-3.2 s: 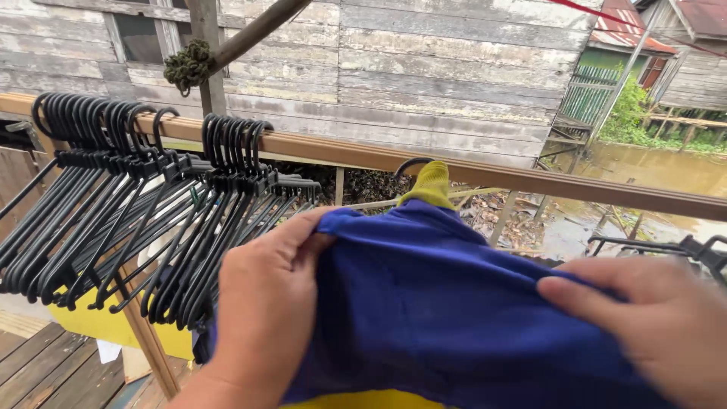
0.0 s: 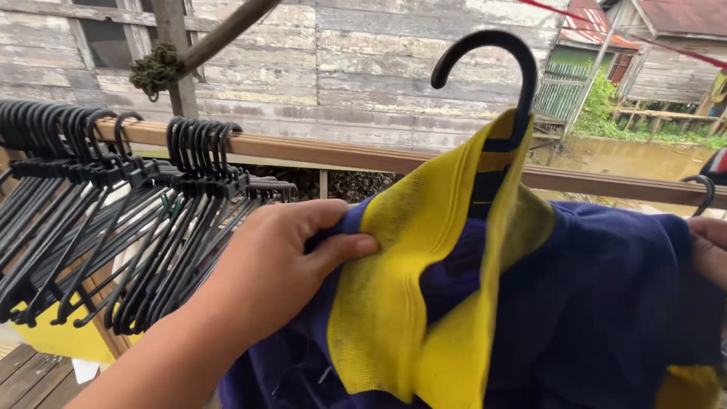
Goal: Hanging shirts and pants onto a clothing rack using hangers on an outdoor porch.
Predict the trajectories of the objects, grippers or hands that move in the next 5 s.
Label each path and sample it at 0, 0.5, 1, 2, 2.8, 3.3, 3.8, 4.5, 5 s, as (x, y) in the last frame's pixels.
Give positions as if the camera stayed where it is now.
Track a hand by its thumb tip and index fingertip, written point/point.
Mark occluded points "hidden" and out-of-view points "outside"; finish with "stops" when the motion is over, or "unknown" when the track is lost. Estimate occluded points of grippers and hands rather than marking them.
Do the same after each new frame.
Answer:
blue polo shirt with yellow collar: (500, 318) (444, 277) (466, 317) (447, 311) (430, 326) (448, 316) (439, 298) (448, 329) (387, 307)
black plastic hanger: (494, 182) (390, 88) (510, 199) (461, 190) (471, 235) (460, 204) (574, 158) (460, 203) (362, 154)
left hand: (372, 250)/(365, 228) (326, 215)/(338, 217) (357, 298)/(375, 304) (344, 265)/(372, 267) (317, 238)/(320, 243) (397, 233)/(385, 254) (261, 217)/(257, 218) (409, 218)/(392, 195) (313, 187)/(326, 172)

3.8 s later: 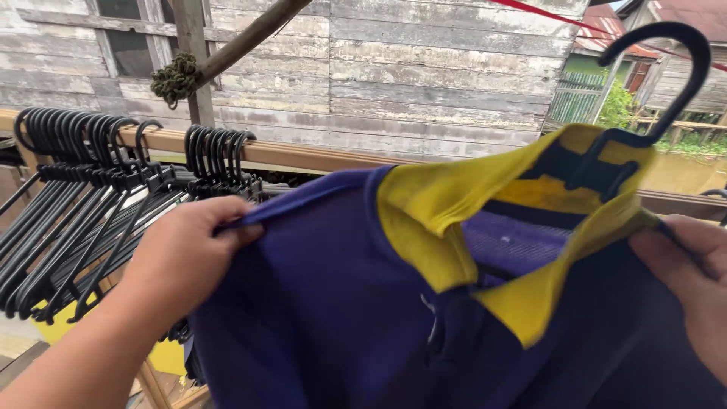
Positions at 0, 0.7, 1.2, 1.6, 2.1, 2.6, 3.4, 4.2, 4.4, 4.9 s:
blue polo shirt with yellow collar: (443, 312) (451, 346) (388, 321) (410, 338) (452, 338) (441, 318) (424, 335) (506, 315) (500, 327) (430, 329)
black plastic hanger: (585, 170) (466, 215) (365, 164) (426, 212) (476, 204) (448, 160) (450, 212) (630, 182) (583, 209) (422, 257)
left hand: (264, 226)/(260, 227) (411, 231)/(395, 206) (315, 198)/(329, 182) (375, 235)/(381, 217) (347, 236)/(347, 242) (334, 214)/(335, 223) (318, 233)/(310, 230) (321, 393)/(335, 373) (301, 372)/(314, 345) (423, 346)/(378, 279)
right hand: (638, 241)/(617, 235) (547, 273)/(540, 263) (608, 276)/(581, 236) (505, 264)/(496, 252) (557, 242)/(538, 250) (596, 280)/(600, 261) (551, 270)/(544, 258) (695, 267)/(670, 266) (705, 274)/(686, 271) (500, 367)/(486, 334)

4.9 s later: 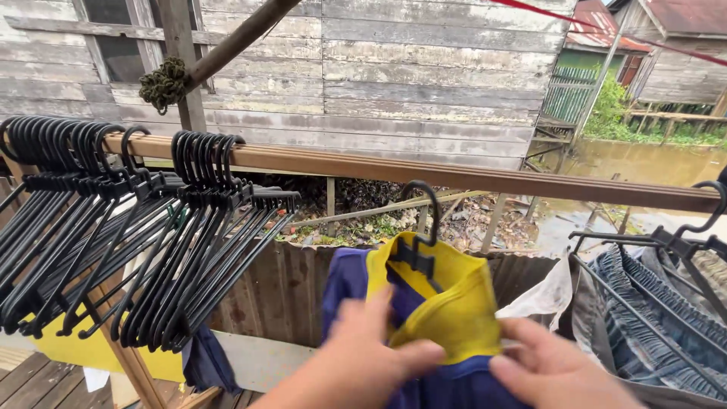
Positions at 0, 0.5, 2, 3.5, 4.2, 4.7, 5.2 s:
blue polo shirt with yellow collar: (426, 329) (420, 322) (325, 319) (531, 296) (617, 295) (650, 338) (610, 293)
black plastic hanger: (416, 257) (410, 218) (376, 198) (513, 217) (602, 227) (627, 232) (626, 229)
left hand: (418, 348)/(371, 281) (437, 285)/(443, 278) (376, 221)/(386, 147) (537, 306)/(480, 242) (624, 313)/(585, 256) (674, 314)/(611, 262) outside
right hand: (497, 366)/(482, 333) (433, 350)/(425, 287) (335, 332)/(340, 299) outside (711, 342)/(698, 305) outside/(721, 309) outside

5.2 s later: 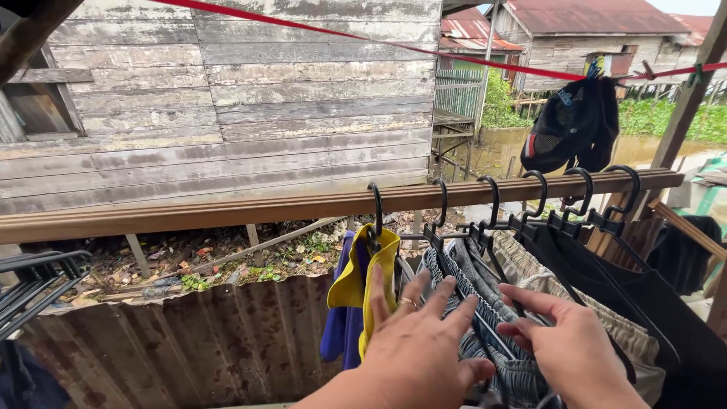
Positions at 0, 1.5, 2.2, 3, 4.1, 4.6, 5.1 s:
blue polo shirt with yellow collar: (354, 307) (352, 325) (368, 388) (379, 366) stops
left hand: (491, 372)/(473, 294) (427, 394)/(372, 319) outside outside outside outside outside
right hand: (514, 316)/(504, 291) (451, 408)/(462, 345) outside/(446, 408) outside outside outside outside

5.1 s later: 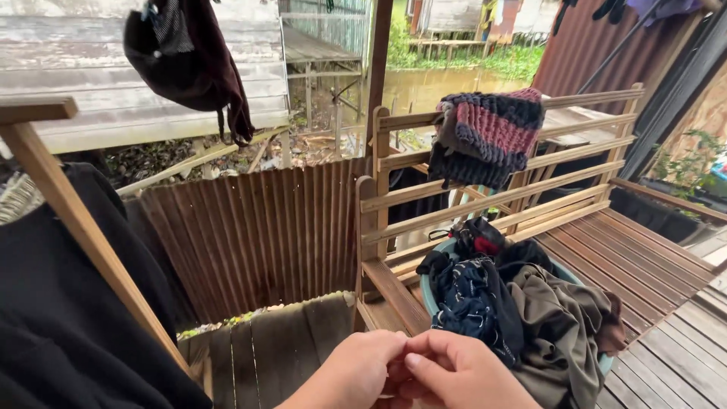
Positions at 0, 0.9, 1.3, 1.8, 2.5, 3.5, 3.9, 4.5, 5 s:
brown garment: (557, 329) (557, 329) (542, 310) (574, 266) (573, 228) (216, 374) outside outside hidden
left hand: (401, 339)/(412, 357) (539, 300)/(541, 307) (528, 298)/(528, 305) (564, 264)/(574, 264) (519, 208)/(541, 218) (97, 380)/(194, 366) (65, 377)/(37, 343) unknown
right hand: (413, 358)/(400, 354) (543, 318)/(535, 317) (540, 316)/(535, 320) (587, 248)/(571, 249) (618, 204)/(583, 212) (283, 316)/(279, 290) (225, 358)/(212, 342) outside unknown

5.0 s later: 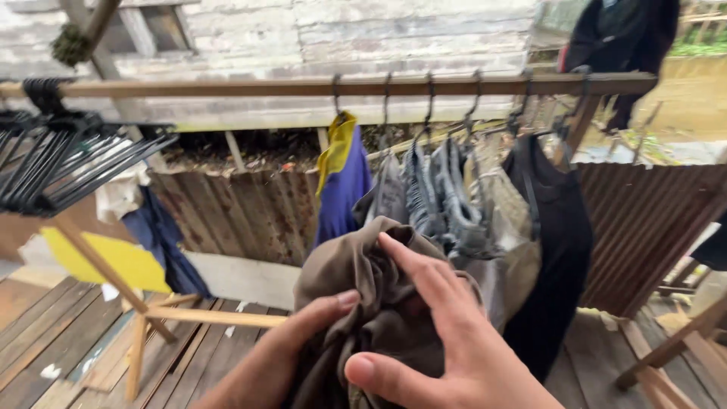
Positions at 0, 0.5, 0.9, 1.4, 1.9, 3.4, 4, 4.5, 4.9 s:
brown garment: (375, 312) (191, 297) (95, 264) (125, 207) (99, 174) (154, 183) (185, 183) (132, 183) (161, 186)
left hand: (340, 294)/(379, 297) (175, 262)/(224, 269) (14, 193)/(97, 209) (64, 171)/(111, 180) (37, 142)/(117, 165) (108, 138)/(131, 144) (132, 195)/(156, 175) (109, 124)/(143, 140) (110, 152)/(131, 144)
right hand: (363, 370)/(389, 238) (172, 326)/(227, 239) (124, 231)/(162, 227) (199, 165)/(184, 180) (109, 182)/(136, 130) (213, 152)/(225, 133) (209, 132)/(202, 140) (117, 205)/(153, 159) (198, 136)/(204, 147)

